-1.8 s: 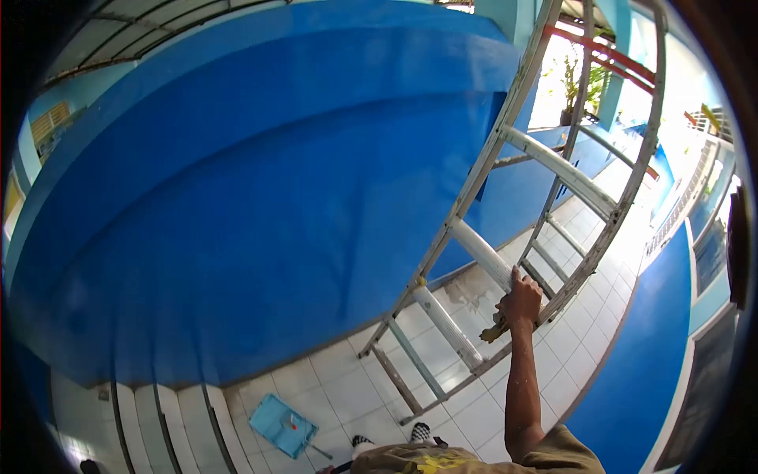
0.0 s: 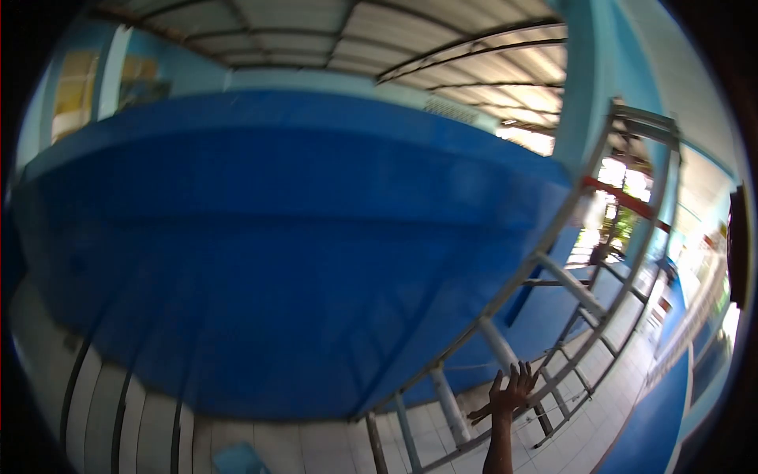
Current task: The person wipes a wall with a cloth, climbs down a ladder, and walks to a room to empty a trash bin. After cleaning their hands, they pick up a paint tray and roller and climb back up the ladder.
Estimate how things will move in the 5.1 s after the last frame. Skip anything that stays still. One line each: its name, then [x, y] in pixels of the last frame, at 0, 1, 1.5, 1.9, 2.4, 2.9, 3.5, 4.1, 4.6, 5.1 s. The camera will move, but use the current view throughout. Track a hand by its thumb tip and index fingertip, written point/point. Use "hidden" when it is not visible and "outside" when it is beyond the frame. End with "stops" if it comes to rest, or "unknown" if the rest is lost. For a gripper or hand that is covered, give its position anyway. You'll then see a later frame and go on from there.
light blue paint tray with roller and brush: [240, 461] [240, 461] [240, 461] [249, 451] [251, 444] [277, 434] [270, 438] [261, 445] [238, 453] [212, 451]
left hand: outside outside [227, 469]/outside [224, 455]/[232, 463] [225, 454]/[236, 459] [231, 443]/[249, 447] [225, 430]/[246, 427] [231, 433]/[250, 429] [223, 436]/[242, 430] [207, 423]/[230, 411]
right hand: [493, 377]/[502, 370] [350, 466]/[346, 465] [289, 454]/[290, 454] [275, 445]/[272, 451] [286, 439]/[286, 449] [327, 435]/[318, 446] [331, 443]/[323, 447] [356, 466]/[365, 459] outside outside/[429, 470]

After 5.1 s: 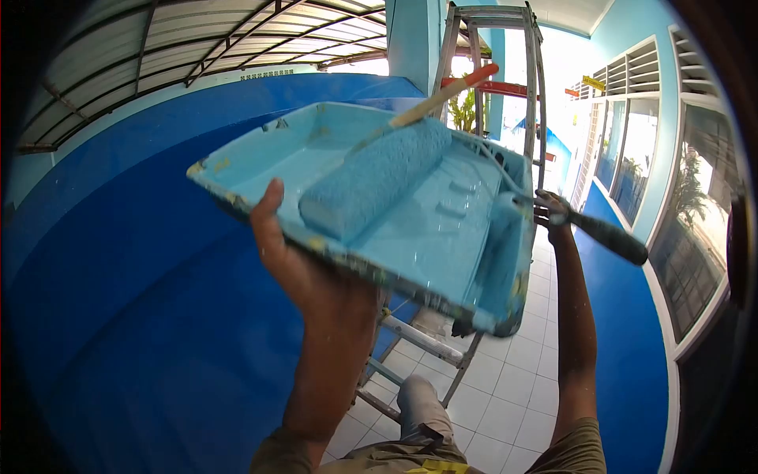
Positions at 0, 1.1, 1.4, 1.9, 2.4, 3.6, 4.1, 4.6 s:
light blue paint tray with roller and brush: [373, 207] [329, 24] [336, 32] [320, 30] [327, 30] [323, 20] [326, 16] [329, 17]
left hand: [275, 189]/[305, 164] outside/[325, 3] [315, 5]/[308, 12] [307, 5]/[293, 19] [311, 5]/[299, 18] outside/[286, 7] outside/[293, 0] outside
right hand: [546, 192]/[536, 191] [520, 59]/[544, 61] [522, 54]/[534, 51] [528, 57]/[531, 53] [532, 64]/[536, 61] [544, 5]/[546, 11] [506, 1]/[505, 5] outside

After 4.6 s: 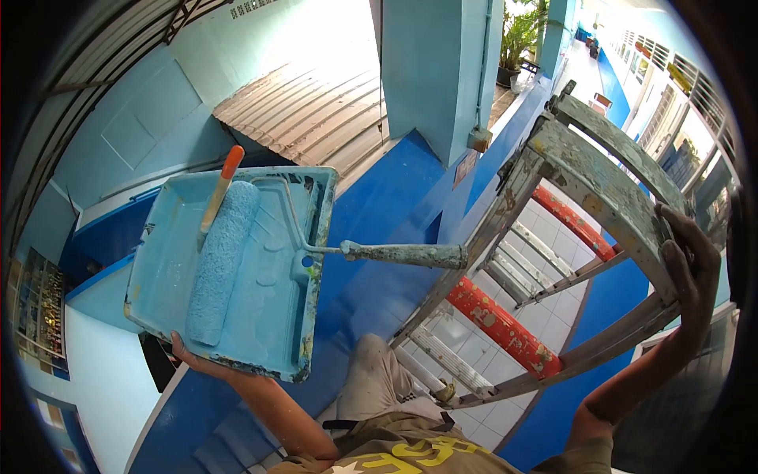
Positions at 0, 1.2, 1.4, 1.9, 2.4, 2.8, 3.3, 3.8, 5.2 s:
light blue paint tray with roller and brush: [233, 268] [208, 227] [206, 233] [202, 256] [172, 241] [202, 225] [176, 196] [149, 162] [135, 137]
left hand: [198, 350]/[175, 319] [146, 323]/[155, 275] [125, 325]/[154, 279] [127, 351]/[149, 305] [91, 338]/[118, 289] [119, 321]/[143, 287] [81, 306]/[115, 281] [58, 293]/[94, 267] [22, 292]/[53, 271]
right hand: [669, 247]/[668, 209] [639, 183]/[645, 139] [627, 172]/[623, 153] [629, 173]/[637, 208] [622, 186]/[633, 216] [623, 202]/[636, 230] [618, 213]/[629, 241] [611, 232]/[621, 257] [606, 260]/[608, 240]

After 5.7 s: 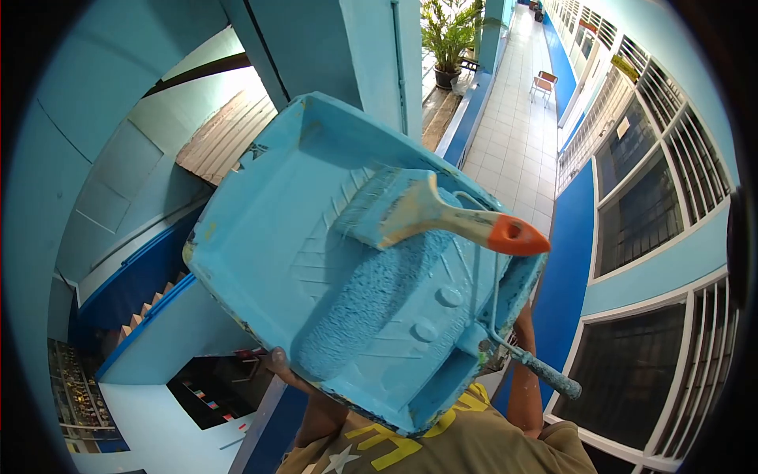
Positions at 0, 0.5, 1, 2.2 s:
light blue paint tray with roller and brush: [361, 261] [418, 248] [496, 255] [503, 292]
left hand: [286, 345]/[283, 328] [363, 325]/[343, 313] [471, 347]/[484, 337] [490, 352]/[498, 344]
right hand: [504, 292]/[500, 290] [603, 278]/[577, 259] [632, 288]/[618, 271] [581, 286]/[571, 272]

